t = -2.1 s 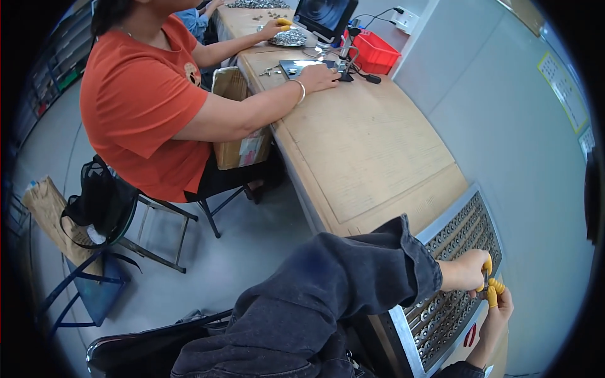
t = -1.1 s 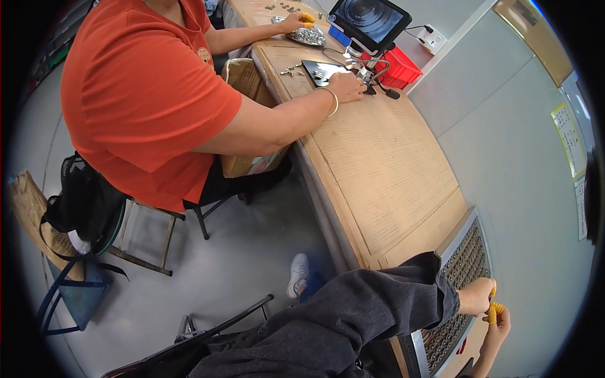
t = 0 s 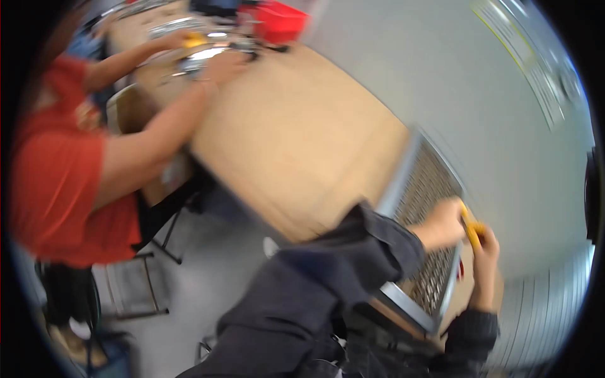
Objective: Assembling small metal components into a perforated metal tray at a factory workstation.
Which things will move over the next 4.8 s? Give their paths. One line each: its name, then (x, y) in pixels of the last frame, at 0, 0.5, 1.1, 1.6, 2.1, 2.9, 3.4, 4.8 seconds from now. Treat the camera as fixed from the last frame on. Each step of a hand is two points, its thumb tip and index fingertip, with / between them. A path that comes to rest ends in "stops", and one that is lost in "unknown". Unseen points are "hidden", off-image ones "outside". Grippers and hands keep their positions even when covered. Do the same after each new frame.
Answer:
steel gauge block: hidden (451, 201) (445, 193) (446, 196) (450, 215) (454, 223) hidden (446, 213)
round metal washer: hidden (462, 223) (436, 225) hidden hidden hidden hidden hidden
round metal washer: hidden hidden hidden (439, 214) (456, 218) (455, 229) hidden (458, 215)
left hand: (460, 230)/(461, 221) (451, 207)/(451, 192) (443, 195)/(443, 182) (443, 197)/(444, 183) (449, 223)/(450, 204) (450, 230)/(455, 213) unknown
right hand: (470, 236)/(470, 229) (463, 232)/(465, 220) (440, 227)/(442, 219) (442, 217)/(444, 209) (458, 227)/(464, 215) (460, 237)/(464, 227) (462, 230)/(469, 214) (456, 221)/(457, 213)

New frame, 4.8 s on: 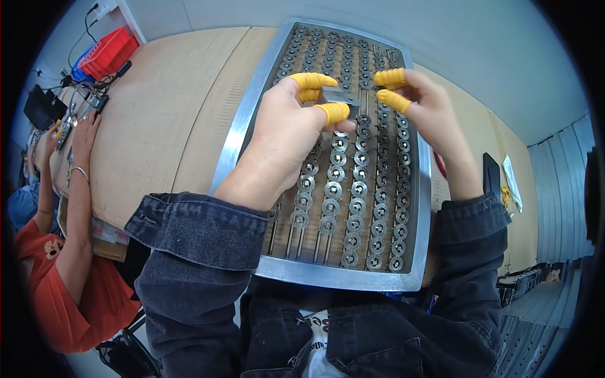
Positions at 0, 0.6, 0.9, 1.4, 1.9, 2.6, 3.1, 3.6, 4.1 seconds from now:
steel gauge block: (339, 100) (330, 92) (331, 92) (354, 106) (356, 105) (362, 113) (358, 113) (329, 93) (328, 94)
round metal washer: (380, 88) (366, 86) hidden hidden hidden hidden hidden hidden hidden
round metal washer: hidden hidden (366, 91) (371, 108) (373, 103) (376, 116) (373, 114) (364, 93) hidden
left hand: (338, 111)/(333, 87) (324, 102)/(320, 80) (322, 103)/(320, 81) (353, 123)/(348, 89) (353, 121)/(348, 89) (357, 130)/(355, 95) (354, 127)/(350, 95) (322, 102)/(319, 84) (317, 107)/(316, 84)
right hand: (382, 99)/(378, 86) (380, 87)/(377, 77) (374, 94)/(371, 82) (385, 115)/(381, 91) (397, 113)/(389, 78) (390, 116)/(384, 95) (384, 113)/(380, 95) (374, 95)/(368, 84) (373, 83)/(368, 71)

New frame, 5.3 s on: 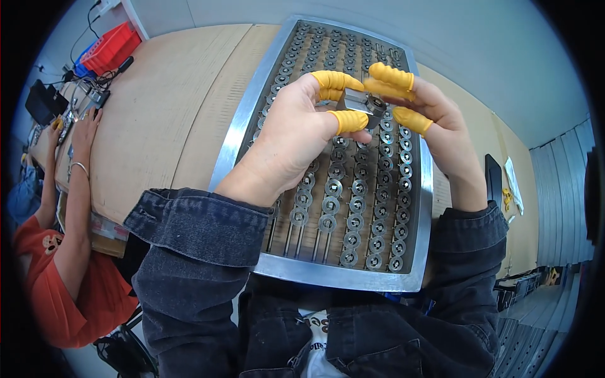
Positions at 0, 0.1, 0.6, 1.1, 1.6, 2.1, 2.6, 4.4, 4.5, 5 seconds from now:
steel gauge block: (358, 103) (357, 102) (362, 111) (333, 93) (329, 88) (336, 91) (355, 104) (363, 110) (362, 107) (359, 103)
round metal washer: (376, 102) (374, 101) (378, 112) (375, 71) (372, 65) hidden hidden hidden hidden hidden
round metal washer: hidden hidden hidden hidden hidden (375, 66) (368, 104) (378, 110) (378, 107) (374, 102)
left hand: (354, 116)/(349, 86) (355, 117)/(351, 86) (358, 127)/(357, 95) (326, 105)/(323, 85) (319, 98)/(318, 78) (323, 101)/(323, 81) (351, 120)/(345, 92) (357, 126)/(355, 94) (357, 122)/(354, 92) (354, 117)/(348, 88)
right hand: (390, 109)/(387, 82) (394, 108)/(391, 80) (390, 114)/(387, 102) (384, 76)/(379, 66) (381, 70)/(377, 61) (380, 75)/(375, 64) (379, 118)/(375, 87) (388, 113)/(384, 99) (392, 106)/(387, 90) (386, 107)/(378, 81)

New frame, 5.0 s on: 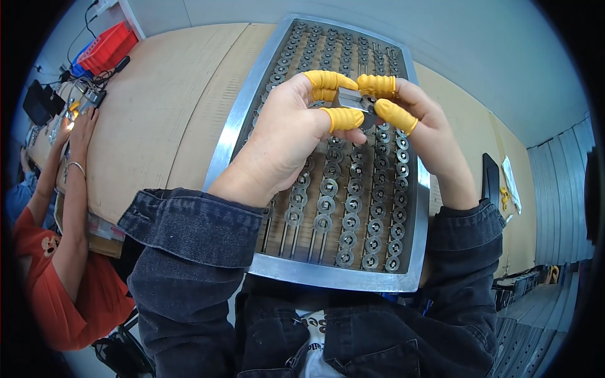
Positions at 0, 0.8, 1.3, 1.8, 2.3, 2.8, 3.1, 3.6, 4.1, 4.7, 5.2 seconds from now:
steel gauge block: (354, 102) (352, 101) (348, 99) (336, 92) (308, 70) (238, 111) (223, 120) (225, 125) (225, 127) stops
red-handled pliers: (436, 153) (436, 153) (436, 153) (436, 153) (436, 148) (447, 98) (305, 111) (260, 118) (262, 115) (261, 110) (263, 110)
round metal washer: (370, 101) (369, 99) (363, 92) (352, 91) (325, 67) (250, 106) (236, 112) (237, 113) (239, 115) stops
left hand: (349, 116)/(343, 87) (350, 114)/(344, 86) (346, 110)/(341, 83) (336, 104)/(333, 78) (300, 85)/(300, 55) (233, 129)/(228, 101) (225, 136)/(221, 108) (227, 137)/(229, 119) stops
right hand: (382, 106)/(373, 80) (394, 100)/(384, 79) (389, 103)/(381, 80) (458, 94)/(454, 76) (438, 155)/(442, 153) (443, 111)/(437, 103) (330, 112)/(326, 110) (287, 120)/(288, 119) (296, 116)/(293, 118) (297, 112)/(297, 117) (296, 111)/(300, 118)

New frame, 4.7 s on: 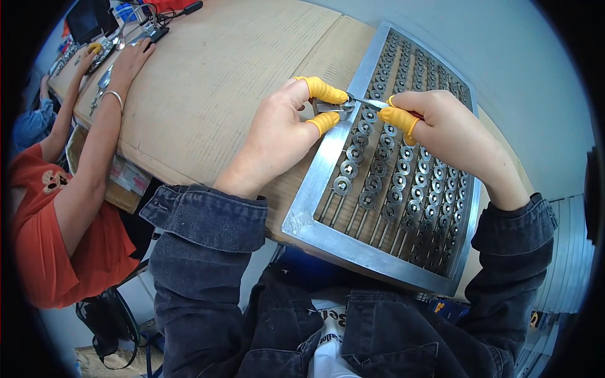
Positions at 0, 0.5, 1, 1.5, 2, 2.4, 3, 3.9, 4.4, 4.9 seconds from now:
steel gauge block: (330, 108) (329, 109) (328, 106) (351, 77) (457, 115) (449, 125) (449, 132) (450, 140) (433, 125) (436, 123)
red-handled pliers: (389, 108) (389, 108) (404, 102) (493, 171) (498, 195) hidden hidden hidden hidden hidden
round metal washer: (348, 101) (348, 104) (345, 99) (366, 76) (470, 120) (460, 129) (461, 137) (456, 144) (444, 98) hidden
left hand: (328, 118)/(338, 102) (328, 119)/(340, 104) (325, 119)/(335, 100) (350, 93)/(355, 53) (456, 129)/(452, 88) (442, 141)/(441, 102) (443, 151)/(445, 110) (442, 154)/(445, 117) (426, 134)/(423, 104) (427, 133)/(425, 105)
right hand: (408, 120)/(400, 124) (407, 119)/(403, 126) (421, 110)/(408, 111) (496, 175)/(493, 167) (499, 156)/(497, 138) (464, 142)/(461, 117) (472, 147)/(474, 124) (464, 149)/(466, 133) (448, 104)/(446, 94) (453, 94)/(449, 87)

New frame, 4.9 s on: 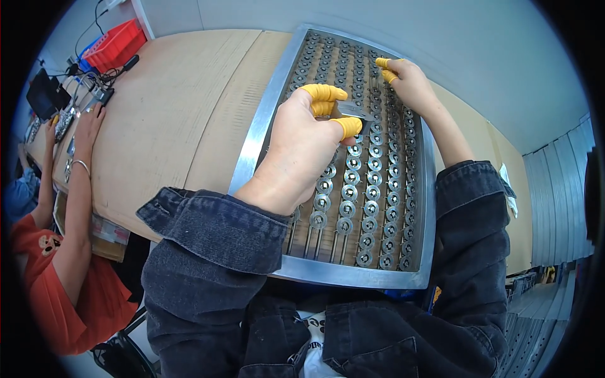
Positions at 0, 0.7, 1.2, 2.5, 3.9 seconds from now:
steel gauge block: (354, 113) (353, 115) (365, 121) (402, 96) (372, 122)
round metal washer: (380, 70) (378, 100) (377, 121) hidden hidden
left hand: (345, 127)/(339, 99) (343, 133)/(338, 102) (363, 139)/(361, 107) (389, 110)/(393, 97) (366, 142)/(368, 108)
right hand: (386, 75)/(383, 69) (387, 104)/(382, 84) (392, 128)/(386, 109) (422, 109)/(415, 99) (413, 126)/(406, 100)

